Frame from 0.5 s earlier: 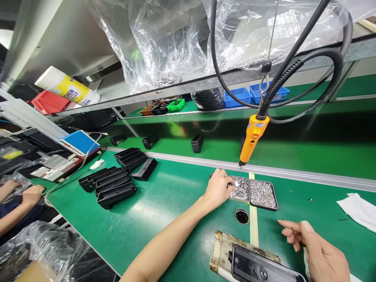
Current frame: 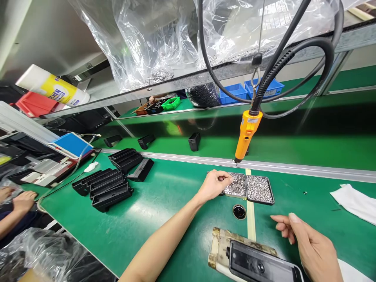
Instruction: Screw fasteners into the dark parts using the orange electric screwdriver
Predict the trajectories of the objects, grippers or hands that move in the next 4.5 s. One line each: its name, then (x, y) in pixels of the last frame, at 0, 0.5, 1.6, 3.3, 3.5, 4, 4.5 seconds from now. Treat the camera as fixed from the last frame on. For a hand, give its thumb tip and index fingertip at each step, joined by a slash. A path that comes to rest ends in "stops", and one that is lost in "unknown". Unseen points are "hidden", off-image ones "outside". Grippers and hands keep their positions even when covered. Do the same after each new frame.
orange electric screwdriver: (247, 135) (247, 135) (247, 135) (247, 135) (247, 135) (262, 152) (258, 178)
small metal washer: (226, 179) hidden (260, 268) hidden hidden hidden hidden
small metal screw: hidden hidden hidden hidden hidden (227, 201) (226, 210)
left hand: (234, 178)/(233, 182) (257, 263)/(255, 263) outside/(261, 270) (217, 181)/(220, 182) (215, 180)/(217, 181) (226, 203)/(228, 201) (236, 215)/(232, 206)
right hand: (287, 218)/(275, 219) (287, 215)/(274, 217) (286, 215)/(273, 219) (283, 190)/(275, 186) (252, 157)/(260, 143) (238, 153)/(242, 148) (247, 159)/(245, 167)

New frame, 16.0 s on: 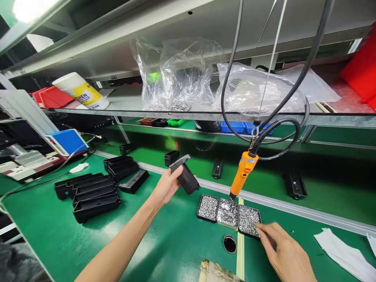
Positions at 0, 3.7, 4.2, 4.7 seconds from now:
left hand: (184, 166)/(187, 169) outside/(250, 275) outside/(247, 277) (224, 221)/(226, 220)

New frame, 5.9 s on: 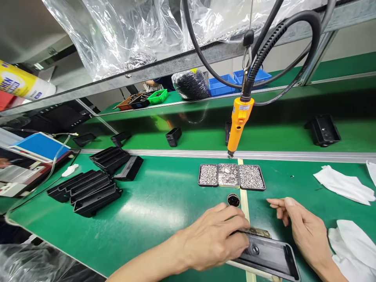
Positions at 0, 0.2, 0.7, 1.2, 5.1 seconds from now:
orange electric screwdriver: (239, 124) (239, 124) (239, 124) (239, 124) (227, 178)
black plastic housing: (260, 254) (260, 254) (260, 254) (260, 254) (237, 239)
small metal washer: (241, 232) (246, 246) (257, 252) (255, 247) hidden
left hand: (249, 249)/(246, 245) (241, 245)/(244, 246) outside/(256, 251) (215, 189)/(217, 190) (253, 277)/(245, 228)
right hand: (285, 200)/(271, 205) (285, 201)/(272, 207) (283, 201)/(270, 205) (289, 197)/(273, 202) (231, 164)/(231, 158)

